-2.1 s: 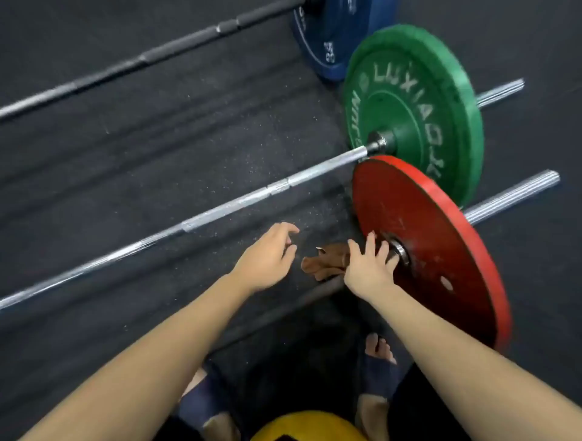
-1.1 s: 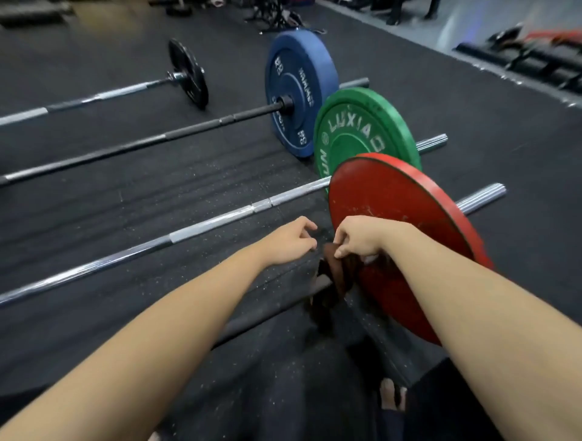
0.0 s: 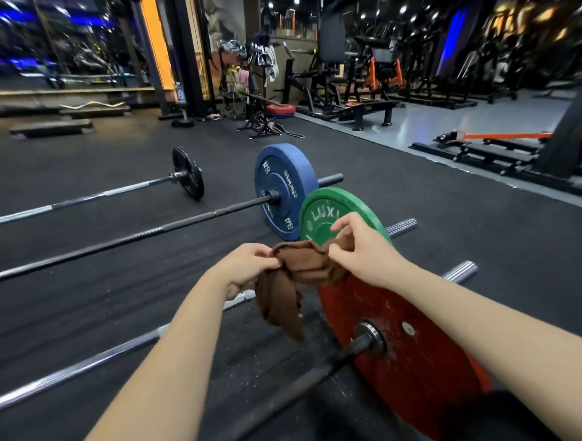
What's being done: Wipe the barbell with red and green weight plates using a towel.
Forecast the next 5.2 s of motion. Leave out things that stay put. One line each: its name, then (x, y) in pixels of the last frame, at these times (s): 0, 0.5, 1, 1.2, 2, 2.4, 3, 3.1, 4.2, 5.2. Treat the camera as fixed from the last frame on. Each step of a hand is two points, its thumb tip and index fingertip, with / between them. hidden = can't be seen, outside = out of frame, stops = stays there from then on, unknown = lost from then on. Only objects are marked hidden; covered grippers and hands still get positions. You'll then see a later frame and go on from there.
brown towel: (296, 275) (319, 272) (351, 309) (336, 317) (351, 350) (339, 370) (352, 357) (355, 352) (329, 378) (324, 380)
left hand: (281, 264)/(282, 265) (315, 244)/(312, 249) (324, 268)/(330, 289) (319, 277)/(319, 295) (307, 348)/(300, 372) (308, 347)/(303, 367) (309, 345)/(300, 373) (309, 345)/(300, 373) (309, 341)/(297, 370) (292, 371)/(281, 402)
right hand: (333, 247)/(333, 229) (313, 280)/(324, 264) (334, 295)/(334, 274) (340, 300)/(341, 271) (344, 343)/(368, 318) (334, 360)/(347, 344) (347, 347)/(358, 334) (349, 348)/(359, 331) (324, 362)/(328, 345) (317, 369)/(317, 350)

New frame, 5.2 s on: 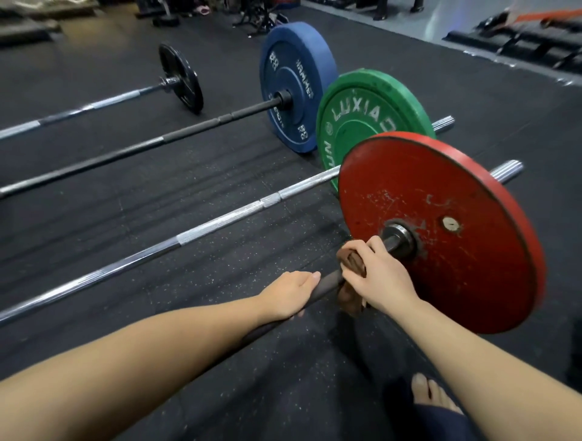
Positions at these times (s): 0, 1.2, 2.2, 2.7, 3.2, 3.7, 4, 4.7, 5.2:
brown towel: (351, 277) (339, 272) (323, 272) (295, 283) (293, 288) (285, 287) (303, 278) (307, 276) (288, 290)
left hand: (319, 269)/(310, 296) (294, 278)/(297, 300) (287, 265)/(289, 291) (264, 287)/(258, 297) (250, 289)/(245, 314) (247, 289)/(233, 319) (243, 287)/(233, 319) (236, 281)/(229, 318) (201, 302)/(192, 334)
right hand: (344, 268)/(345, 250) (333, 261)/(336, 245) (319, 259)/(320, 243) (288, 282)/(291, 259) (285, 288)/(289, 264) (275, 285)/(284, 265) (296, 272)/(303, 254) (297, 272)/(304, 254) (282, 275)/(289, 262)

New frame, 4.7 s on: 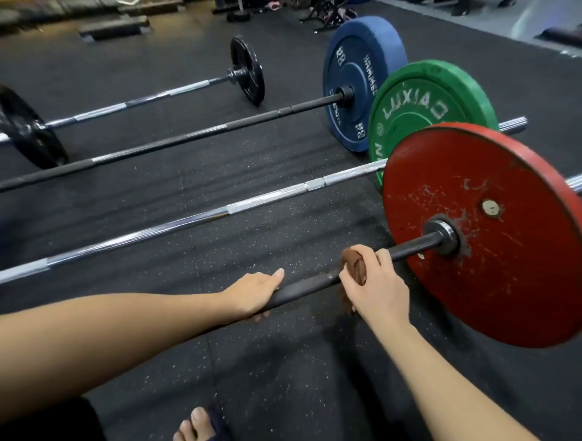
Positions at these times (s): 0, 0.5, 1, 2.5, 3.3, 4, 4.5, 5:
brown towel: (353, 275) (331, 286) (293, 303) (317, 295) (311, 299) (272, 315) (282, 304) (280, 310)
left hand: (281, 268)/(271, 302) (246, 282)/(235, 310) (242, 288)/(240, 309) (247, 285)/(237, 309) (248, 283)/(237, 307) (195, 306)/(184, 332) (176, 323)/(172, 300) (178, 317)/(178, 310)
right hand: (343, 269)/(352, 252) (328, 269)/(336, 258) (291, 284)/(300, 268) (296, 289)/(287, 273) (292, 288)/(281, 275) (247, 308)/(230, 304) (257, 304)/(242, 302) (251, 310)/(237, 304)

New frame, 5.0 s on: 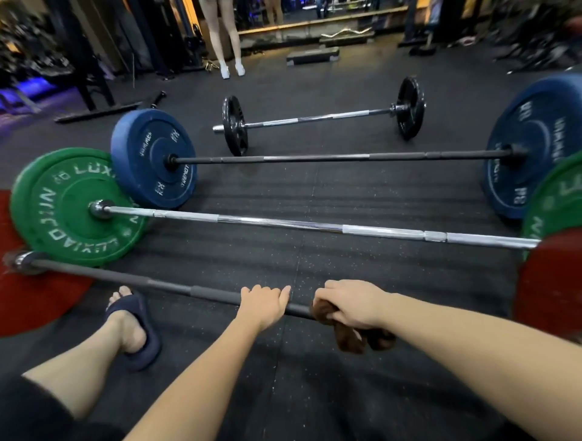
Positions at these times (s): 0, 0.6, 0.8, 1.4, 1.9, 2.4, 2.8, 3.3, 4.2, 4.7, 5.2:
brown towel: (353, 330) (334, 327) (339, 327) (331, 327) (331, 324) (327, 318) (318, 315) (307, 317) (295, 308) (270, 313) (254, 314)
left hand: (276, 293)/(276, 288) (278, 290)/(283, 283) (279, 290)/(280, 288) (280, 285)/(274, 303) (260, 276)/(250, 292) (237, 284)/(244, 277) (235, 286)/(242, 275) (237, 286)/(245, 273) (207, 284)/(212, 293) (192, 282)/(191, 279) (183, 294)/(192, 293)
right hand: (329, 316)/(320, 306) (312, 312)/(304, 304) (320, 316)/(308, 306) (317, 314)/(306, 313) (312, 307)/(302, 306) (306, 305)/(296, 300) (303, 306)/(291, 300) (291, 304)/(280, 300) (276, 303)/(268, 298) (253, 301)/(246, 296) (238, 302)/(230, 296)

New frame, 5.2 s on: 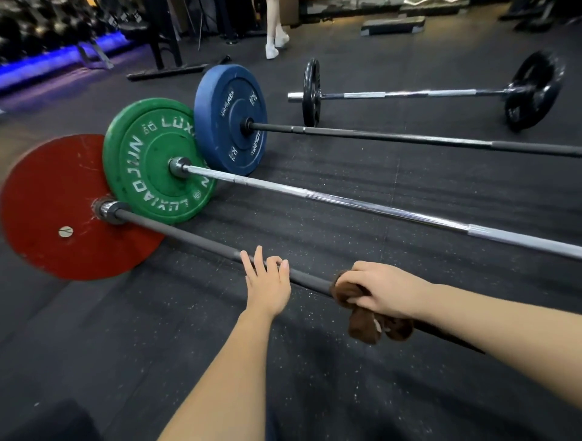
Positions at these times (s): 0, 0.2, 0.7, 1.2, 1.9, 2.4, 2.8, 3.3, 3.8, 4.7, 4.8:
brown towel: (368, 316) (356, 312) (345, 307) (328, 297) (330, 300) (336, 293) (338, 289) (299, 271) (312, 276) (281, 262) (293, 267)
left hand: (272, 274)/(278, 274) (278, 278)/(285, 271) (268, 282)/(275, 283) (262, 301)/(271, 283) (290, 266)/(297, 254) (345, 307)/(320, 252) (334, 299)/(326, 266) (293, 271)/(284, 252) (309, 264)/(299, 257) (285, 259)/(272, 243) (300, 269)/(287, 251)
right hand: (349, 299)/(336, 289) (331, 287)/(324, 279) (326, 293)/(313, 284) (305, 276)/(297, 266) (312, 281)/(304, 266) (332, 280)/(336, 256) (359, 266)/(344, 280) (360, 288)/(353, 303) (359, 285)/(355, 308) stops

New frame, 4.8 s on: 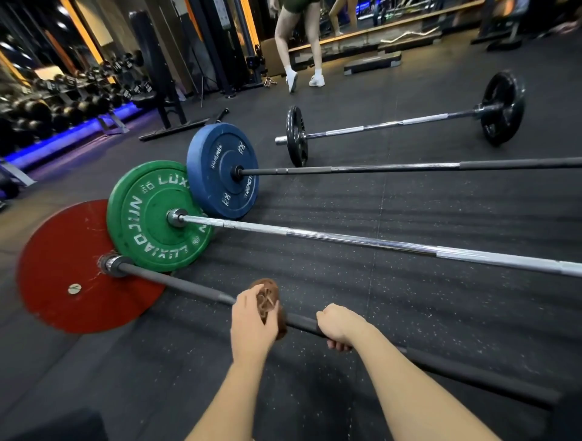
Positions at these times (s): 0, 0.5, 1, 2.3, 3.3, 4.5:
brown towel: (269, 305) (257, 302) (241, 297) (246, 298) (244, 299) (208, 285)
left hand: (275, 306)/(263, 290) (264, 304)/(253, 290) (249, 300)/(235, 285) (251, 304)/(241, 288) (241, 303)/(240, 287) (206, 284)/(205, 273)
right hand: (328, 319)/(329, 341) (328, 320)/(329, 344) (327, 320)/(328, 344) (331, 318)/(328, 329) (310, 317)/(300, 306) (279, 314)/(272, 307)

